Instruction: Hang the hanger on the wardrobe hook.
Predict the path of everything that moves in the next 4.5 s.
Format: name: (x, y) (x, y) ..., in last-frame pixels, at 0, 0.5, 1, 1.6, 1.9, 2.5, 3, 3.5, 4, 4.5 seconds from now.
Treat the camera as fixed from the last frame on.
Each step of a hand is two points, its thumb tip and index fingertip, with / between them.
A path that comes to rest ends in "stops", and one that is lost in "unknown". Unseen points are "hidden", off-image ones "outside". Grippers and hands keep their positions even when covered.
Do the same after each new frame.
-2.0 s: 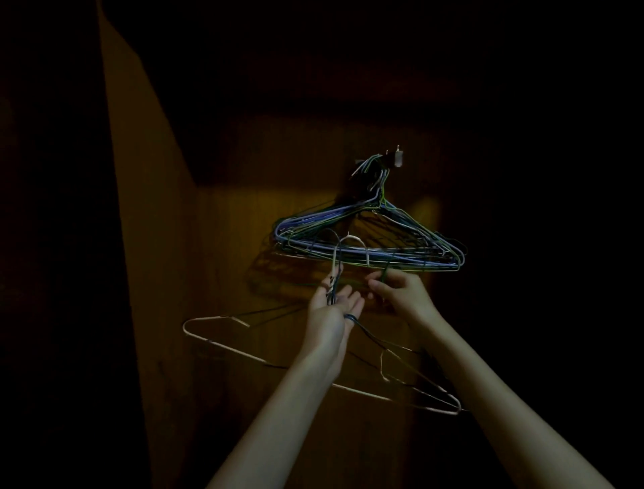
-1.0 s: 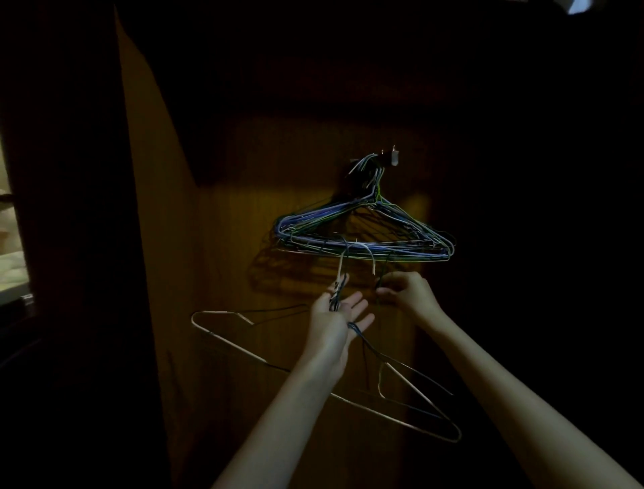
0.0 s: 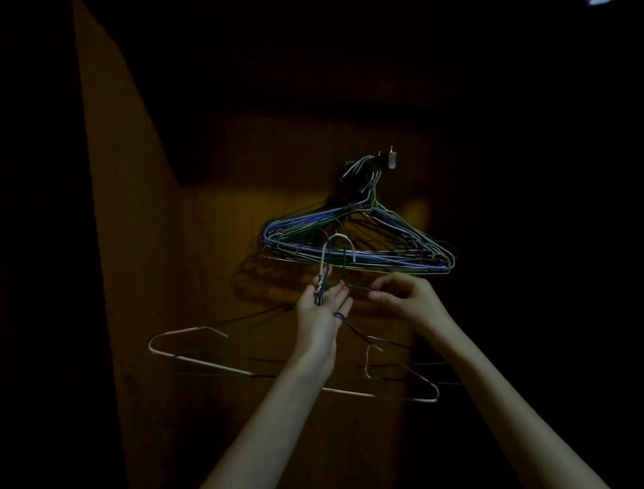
green wire hanger: (347, 328) (374, 263) (383, 235) (370, 241) (362, 242) stops
white notched hanger: (302, 355) (319, 319) (314, 298) (313, 297) (313, 304) (317, 333) (339, 319) (344, 339) (347, 349) (348, 375)
dark wire hanger: (314, 343) (330, 312) (326, 289) (325, 292) (326, 298) (328, 314) (332, 319) (334, 343) (327, 379) (336, 453)
left hand: (328, 298)/(327, 275) (348, 267)/(339, 243) (347, 246)/(334, 224) (343, 239)/(342, 224) (342, 246)/(343, 231) (342, 281)/(327, 246) (339, 289)/(329, 265) (344, 303)/(344, 287) (333, 330)/(345, 314) (330, 372)/(348, 355)
right hand: (368, 294)/(369, 288) (413, 250)/(409, 248) (413, 212)/(411, 212) (403, 226)/(404, 223) (385, 245)/(382, 240) (350, 282)/(343, 285) (363, 278)/(360, 284) (347, 287)/(341, 283) (356, 295)/(348, 290) (360, 321)/(353, 314)

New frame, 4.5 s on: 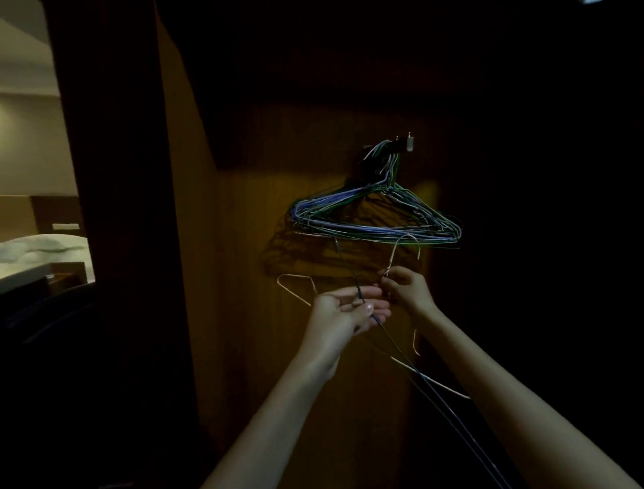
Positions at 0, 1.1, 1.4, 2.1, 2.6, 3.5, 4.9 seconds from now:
white notched hanger: (374, 323) (394, 308) (380, 300) (386, 251) (397, 216) (384, 214) (384, 214)
dark wire hanger: (377, 358) (360, 320) (375, 297) (382, 248) (381, 226) (379, 234) (391, 210)
left hand: (369, 305)/(384, 292) (360, 293)/(359, 277) (377, 276)/(369, 259) (378, 231)/(368, 218) (377, 209)/(367, 194) (376, 217)/(363, 204) (354, 208)/(348, 190)
right hand: (384, 279)/(377, 275) (388, 263)/(393, 265) (381, 257)/(384, 258) (415, 226)/(414, 224) (420, 189)/(419, 186) (401, 230)/(399, 224) (410, 213)/(404, 209)

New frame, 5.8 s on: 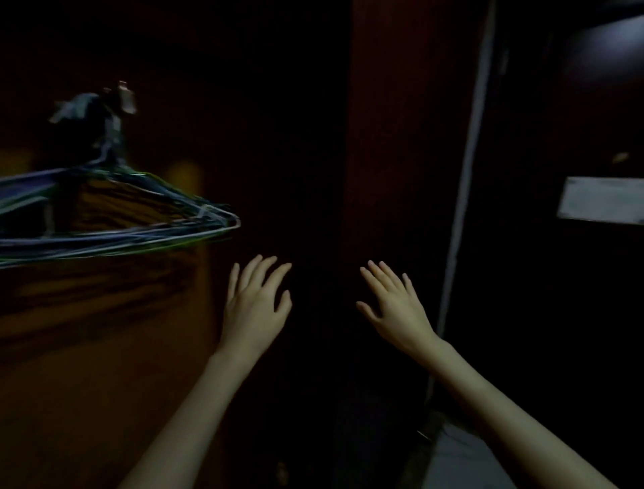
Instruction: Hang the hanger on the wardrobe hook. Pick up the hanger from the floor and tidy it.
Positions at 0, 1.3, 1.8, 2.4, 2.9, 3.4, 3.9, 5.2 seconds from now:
left hand: (289, 288)/(289, 258) (571, 477)/(573, 450) outside outside outside outside outside outside
right hand: (358, 298)/(363, 260) outside/(643, 486) outside outside outside outside outside outside

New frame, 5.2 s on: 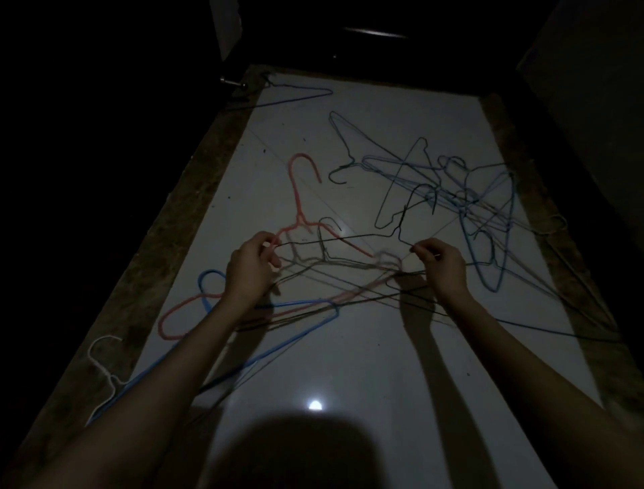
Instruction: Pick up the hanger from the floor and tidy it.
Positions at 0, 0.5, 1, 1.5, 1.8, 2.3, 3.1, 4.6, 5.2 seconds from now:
red plastic hanger: (287, 267) (297, 255) (304, 232) (351, 272) (373, 275) (342, 257) (212, 267) (227, 256) (234, 266)
black wire hanger: (387, 270) (416, 239) (446, 208) (439, 243) (446, 252) (358, 243) (235, 261) (243, 261) (249, 266)
dark green wire hanger: (322, 287) (322, 287) (322, 287) (322, 287) (322, 287) (322, 287) (322, 287) (310, 255) (262, 271)
left hand: (263, 250)/(278, 243) (303, 227)/(306, 217) (310, 209)/(313, 194) (358, 250)/(370, 241) (375, 256)/(384, 246) (357, 231)/(346, 215) (235, 211)/(229, 186) (236, 219)/(243, 208) (239, 217)/(238, 200)
right hand: (417, 247)/(409, 253) (450, 214)/(437, 219) (472, 187)/(460, 191) (464, 222)/(453, 227) (461, 224)/(450, 228) (366, 207)/(365, 199) (241, 246)/(237, 237) (320, 233)/(316, 232) (248, 231)/(248, 225)

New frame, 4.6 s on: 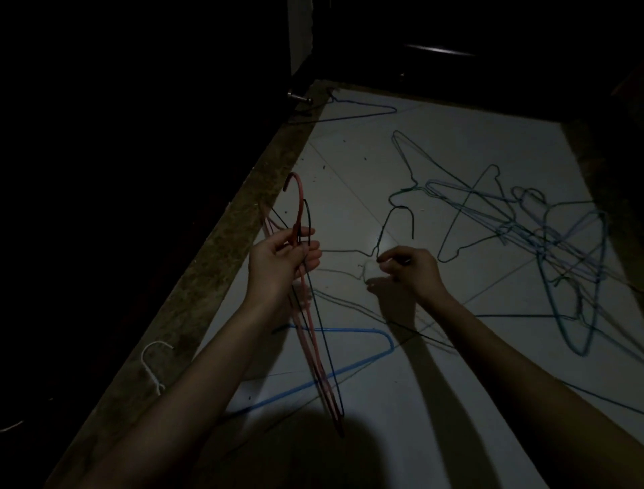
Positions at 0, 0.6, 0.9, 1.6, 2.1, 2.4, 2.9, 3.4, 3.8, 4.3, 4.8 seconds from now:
red plastic hanger: (302, 292) (314, 301) (281, 310) (235, 325) (278, 312) (301, 302) (278, 301) (234, 327) (245, 326) (291, 318) (283, 314)
black wire hanger: (310, 292) (318, 299) (288, 308) (241, 325) (288, 312) (308, 302) (284, 301) (240, 329) (252, 326) (297, 318) (288, 315)
dark green wire hanger: (372, 287) (331, 306) (295, 311) (245, 328) (296, 315) (314, 306) (289, 303) (243, 332) (255, 329) (301, 322) (291, 317)
blue plastic hanger: (277, 365) (277, 365) (277, 365) (279, 358) (363, 252) (321, 269) (286, 293) (244, 329) (255, 326) (304, 316) (292, 311)
thin white hanger: (176, 411) (176, 411) (176, 411) (176, 411) (176, 411) (176, 411) (176, 411) (176, 411) (231, 394) (394, 333) (380, 325)
left hand: (304, 245)/(313, 234) (308, 243)/(308, 224) (283, 250)/(283, 240) (239, 259)/(235, 251) (285, 248)/(283, 237) (301, 251)/(295, 235) (272, 246)/(270, 236) (233, 270)/(233, 253) (240, 267)/(240, 248) (297, 261)/(297, 238) (292, 257)/(294, 243)
right hand: (385, 264)/(379, 263) (315, 258)/(314, 251) (309, 276)/(308, 270) (331, 322)/(331, 323) (388, 275)/(386, 270) (346, 280)/(346, 275) (312, 301)/(307, 293) (299, 373)/(302, 358) (345, 338)/(345, 342) (406, 317)/(404, 308) (366, 295)/(379, 299)

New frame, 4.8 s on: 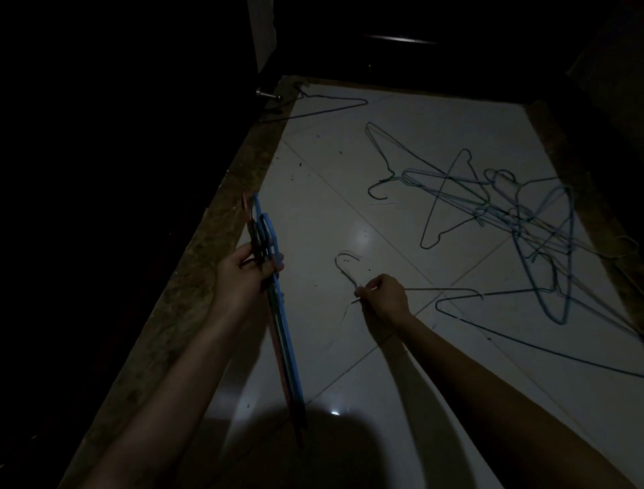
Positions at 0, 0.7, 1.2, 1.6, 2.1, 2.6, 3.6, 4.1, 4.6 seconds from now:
red plastic hanger: (274, 318) (330, 245) (404, 224) (454, 203) (491, 212) (498, 224) (496, 223) (509, 216) (516, 198)
black wire hanger: (280, 318) (334, 245) (410, 224) (458, 203) (495, 213) (501, 225) (499, 225) (513, 215) (521, 201)
dark green wire hanger: (283, 320) (337, 245) (413, 224) (461, 203) (499, 214) (503, 225) (502, 226) (515, 216) (526, 202)
blue plastic hanger: (284, 315) (338, 229) (441, 212) (504, 192) (557, 206) (555, 218) (545, 217) (558, 203) (569, 183)
thin white hanger: (372, 318) (409, 114) (517, 163) (600, 166) outside outside outside outside outside
beige wire hanger: (599, 277) (599, 277) (599, 277) (599, 277) (599, 277) (599, 277) (559, 288) (591, 215) (537, 205)
left hand: (278, 259)/(278, 244) (349, 176)/(351, 155) (428, 166)/(426, 143) (471, 148)/(451, 129) (510, 162)/(520, 149) (533, 182)/(541, 168) (531, 191)/(542, 183) (523, 170)/(531, 161) (531, 163)/(527, 138)
right hand: (355, 289)/(368, 291) (387, 190)/(384, 184) (430, 152)/(428, 148) (451, 145)/(455, 136) (489, 212)/(490, 212) (542, 276)/(554, 265) (596, 293)/(593, 292) (625, 213)/(631, 211) (537, 181)/(535, 176)

